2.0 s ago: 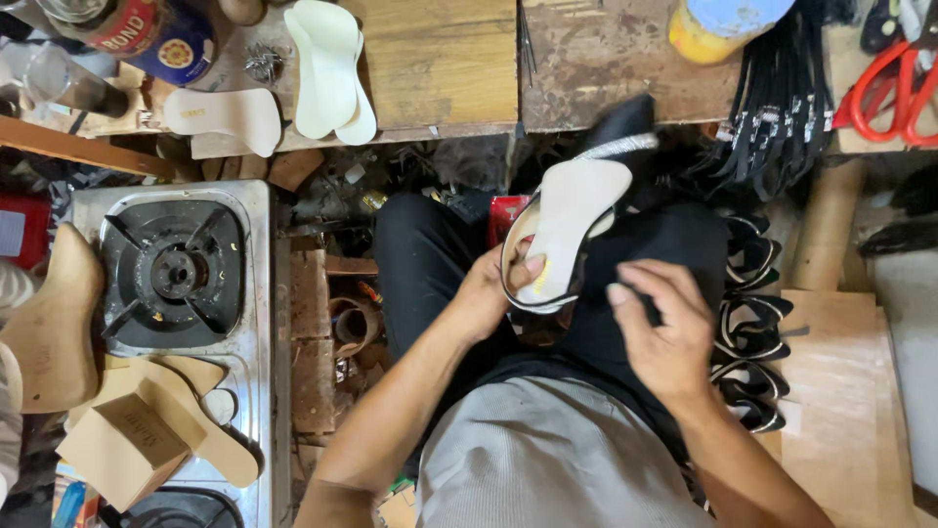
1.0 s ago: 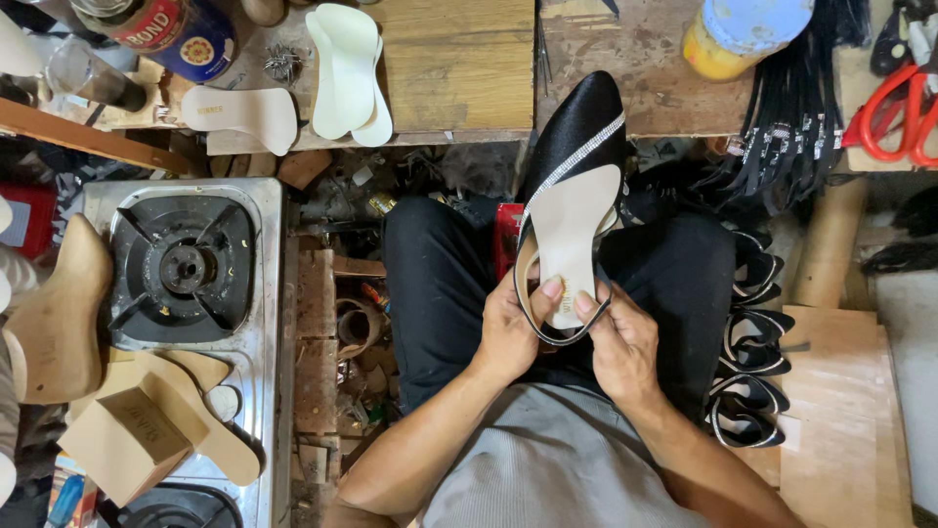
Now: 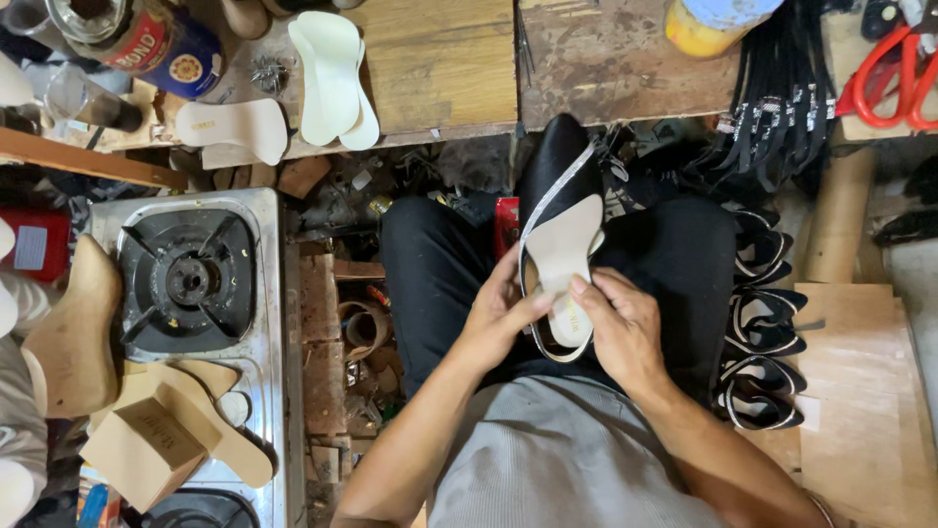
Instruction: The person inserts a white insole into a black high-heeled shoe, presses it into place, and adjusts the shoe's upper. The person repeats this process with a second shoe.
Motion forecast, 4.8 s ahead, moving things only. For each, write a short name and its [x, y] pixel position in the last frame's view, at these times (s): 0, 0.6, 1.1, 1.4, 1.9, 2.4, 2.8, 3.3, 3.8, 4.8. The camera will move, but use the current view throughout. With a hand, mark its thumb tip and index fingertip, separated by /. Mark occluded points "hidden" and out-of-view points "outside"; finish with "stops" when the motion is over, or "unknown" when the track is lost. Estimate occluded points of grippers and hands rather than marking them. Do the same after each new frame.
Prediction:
black high-heeled slingback shoe: [561, 238] [565, 269] [566, 282] [567, 287] [568, 292] [566, 294] [567, 296] [531, 299] [546, 308] [536, 297]
white insole: [566, 268] [569, 303] [567, 321] [570, 327] [571, 334] [569, 333] [572, 335] [539, 324] [554, 347] [556, 329]
left hand: [545, 296]/[540, 242] [553, 292]/[557, 273] [553, 299]/[552, 292] [554, 296]/[546, 299] [553, 299]/[541, 279] [549, 295]/[535, 273] [549, 295]/[532, 286] [490, 231]/[544, 242] [507, 244]/[555, 248] [480, 233]/[524, 231]
right hand: [575, 284]/[571, 284] [570, 292]/[573, 283] [573, 296]/[573, 281] [573, 296]/[574, 283] [575, 293]/[579, 281] [577, 283]/[581, 278] [581, 280]/[589, 279] [532, 298]/[536, 287] [553, 282]/[555, 273] [558, 312]/[559, 319]

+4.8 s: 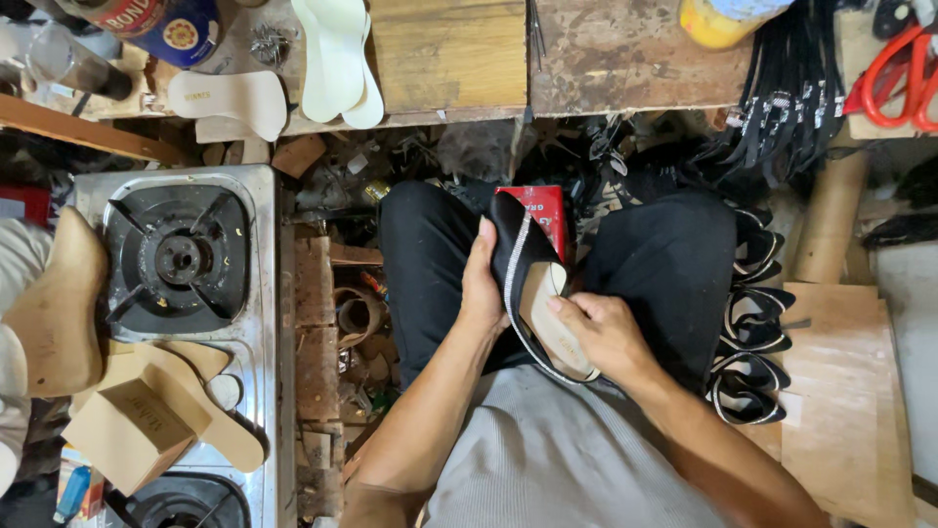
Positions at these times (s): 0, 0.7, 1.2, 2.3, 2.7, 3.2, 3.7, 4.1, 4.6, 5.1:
black high-heeled slingback shoe: [535, 287] [505, 259] [508, 261] [507, 248] [492, 245] [536, 322] [574, 299] [572, 309] [564, 313] [561, 320]
white insole: [554, 320] [528, 296] [531, 301] [532, 284] [525, 274] [562, 302] [578, 271] [574, 282] [563, 288] [559, 295]
left hand: [482, 221]/[526, 221] [413, 188]/[507, 182] [426, 189]/[509, 180] [414, 189]/[488, 175] [391, 210]/[455, 174] [555, 292]/[568, 227] [572, 248]/[559, 204] [565, 252]/[559, 216] [555, 227]/[552, 222] [546, 233]/[544, 231]
right hand: [557, 303]/[556, 310] [592, 334]/[549, 284] [572, 329]/[552, 293] [570, 294]/[555, 295] [588, 288]/[565, 269] [595, 223]/[571, 231] [602, 215]/[583, 201] [594, 225]/[575, 219] [604, 218]/[568, 219] [571, 253]/[575, 270]

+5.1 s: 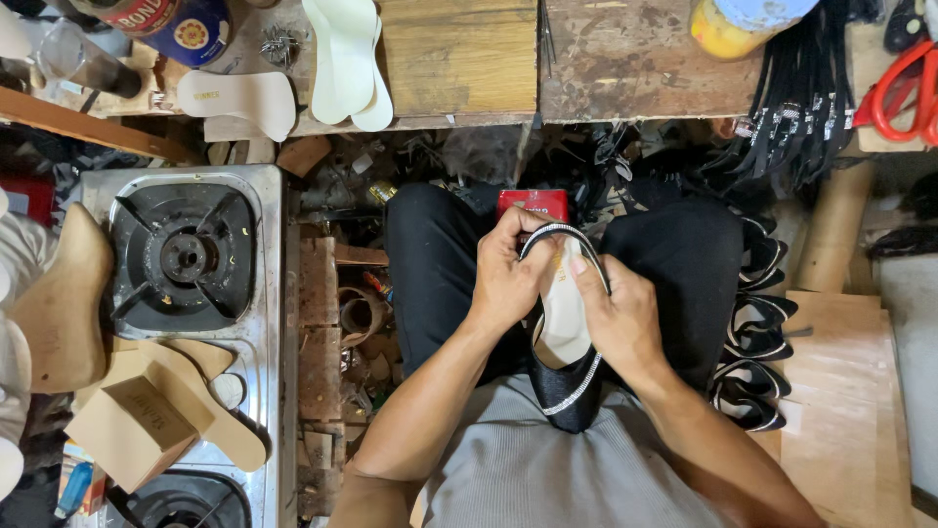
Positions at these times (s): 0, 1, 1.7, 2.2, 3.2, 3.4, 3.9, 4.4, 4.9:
black high-heeled slingback shoe: [566, 326] [554, 313] [559, 308] [558, 311] [596, 337] [596, 338] [593, 337] [559, 316] [537, 313]
white insole: [564, 301] [548, 286] [562, 277] [557, 280] [610, 309] [611, 313] [606, 308] [559, 286] [533, 287]
left hand: [553, 239]/[550, 236] [527, 233]/[530, 221] [544, 264]/[538, 245] [531, 235]/[546, 217] [609, 322]/[597, 247] [607, 322]/[594, 246] [596, 319]/[590, 247] [509, 199]/[567, 193] [481, 182]/[535, 219]
right hand: [577, 259]/[581, 276] [584, 289]/[567, 273] [587, 300]/[584, 275] [594, 310]/[584, 289] [612, 253]/[608, 236] [621, 245]/[615, 231] [627, 239]/[605, 235] [609, 224]/[582, 197] [547, 237]/[551, 248]

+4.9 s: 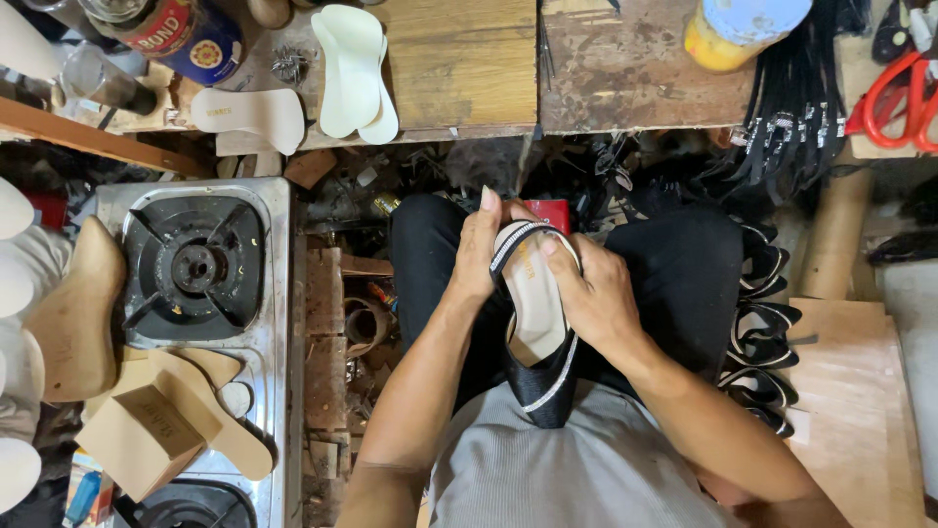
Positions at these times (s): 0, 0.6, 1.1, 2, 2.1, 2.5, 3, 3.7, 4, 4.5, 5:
black high-heeled slingback shoe: [539, 320] [529, 333] [533, 293] [585, 292] [578, 287] [582, 292] [580, 296] [562, 310] [555, 303] [538, 306] [532, 307]
white insole: [535, 293] [524, 305] [507, 273] [581, 332] [579, 329] [584, 333] [582, 334] [569, 344] [563, 336] [541, 330] [540, 328]
left hand: [484, 191]/[537, 227] [480, 213]/[524, 246] [419, 213]/[472, 224] [574, 316]/[574, 297] [565, 308]/[568, 297] [561, 306]/[564, 312] [564, 309]/[562, 314] [521, 215]/[574, 227] [513, 204]/[567, 229] [506, 210]/[549, 232] [503, 216]/[549, 234]
right hand: [548, 244]/[553, 255] [546, 306]/[552, 276] [605, 308]/[592, 280] [609, 277]/[629, 232] [585, 315]/[604, 266] [589, 298]/[588, 299] [594, 286]/[595, 293] [571, 291]/[580, 296] [557, 284]/[573, 298] [513, 347]/[550, 288] [501, 368]/[510, 311]

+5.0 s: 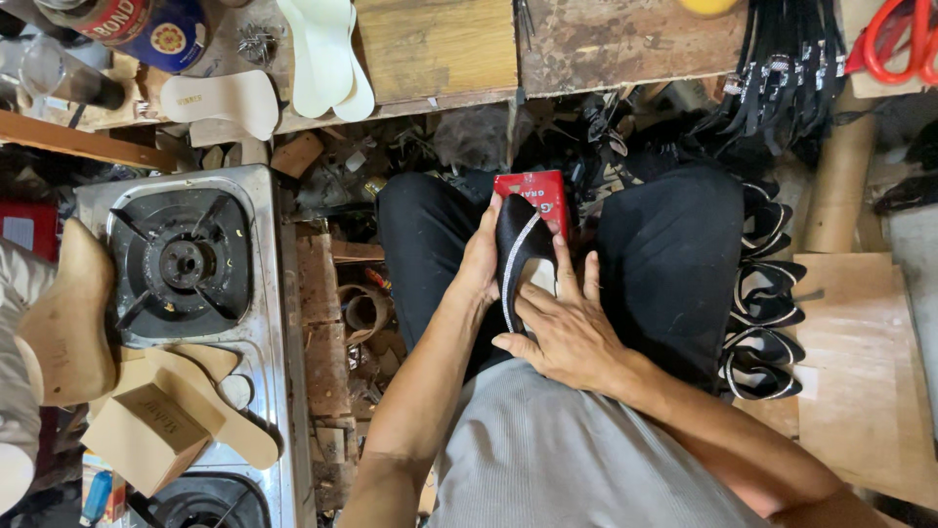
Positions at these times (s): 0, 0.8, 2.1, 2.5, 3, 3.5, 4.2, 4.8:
black high-heeled slingback shoe: [528, 280] [542, 284] [518, 234] [516, 233] [511, 234] [509, 233] [494, 226] [526, 317]
white insole: [538, 301] [551, 307] [547, 270] [545, 266] [540, 269] [535, 271] [540, 240] [549, 297]
left hand: [494, 189]/[541, 205] [504, 196]/[553, 219] [408, 156]/[488, 151] [412, 160]/[494, 162] [405, 155]/[493, 157] [403, 152]/[486, 156] [358, 201]/[433, 159] [556, 280]/[571, 221]
right hand: [500, 344]/[506, 286] [528, 362]/[533, 298] [566, 323]/[571, 261] [553, 300]/[564, 277] [568, 312]/[564, 272] [578, 286]/[562, 274] [611, 244]/[582, 233] [591, 225]/[573, 235]

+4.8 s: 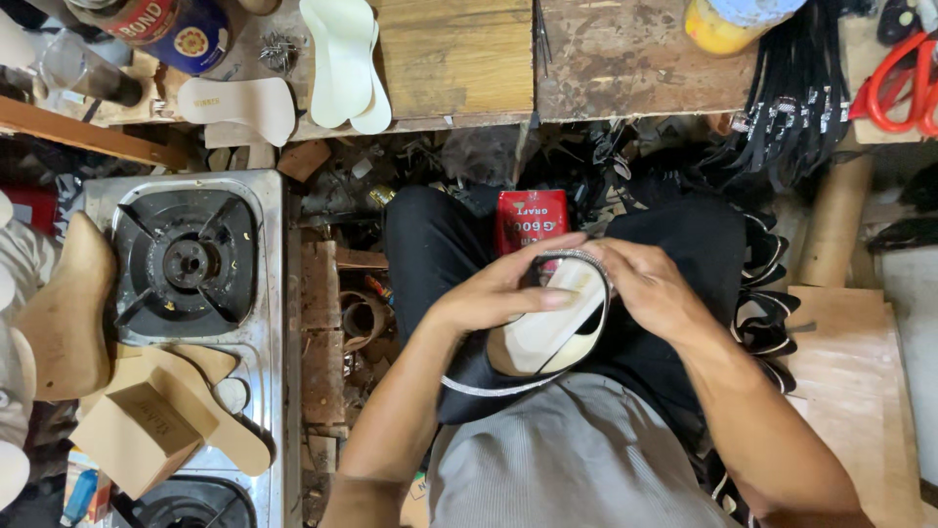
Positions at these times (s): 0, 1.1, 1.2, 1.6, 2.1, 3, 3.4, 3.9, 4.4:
black high-heeled slingback shoe: [528, 336] [557, 313] [557, 315] [550, 302] [553, 316] [566, 325] [608, 309] [515, 259] [526, 275]
white insole: [551, 317] [562, 288] [562, 293] [548, 275] [552, 290] [563, 299] [619, 283] [541, 286] [539, 299]
left hand: [560, 302]/[576, 243] [553, 234]/[565, 213] [550, 250]/[558, 219] [525, 233]/[524, 209] [529, 251]/[523, 227] [545, 289]/[524, 227] [586, 323]/[565, 232] [428, 206]/[512, 181] [466, 214]/[527, 211]
right hand: [596, 249]/[577, 257] [591, 218]/[574, 214] [592, 229]/[573, 220] [570, 249]/[572, 236] [566, 271]/[573, 267] [594, 300]/[587, 274] [636, 234]/[620, 213] [581, 320]/[574, 286] [545, 337]/[556, 267]

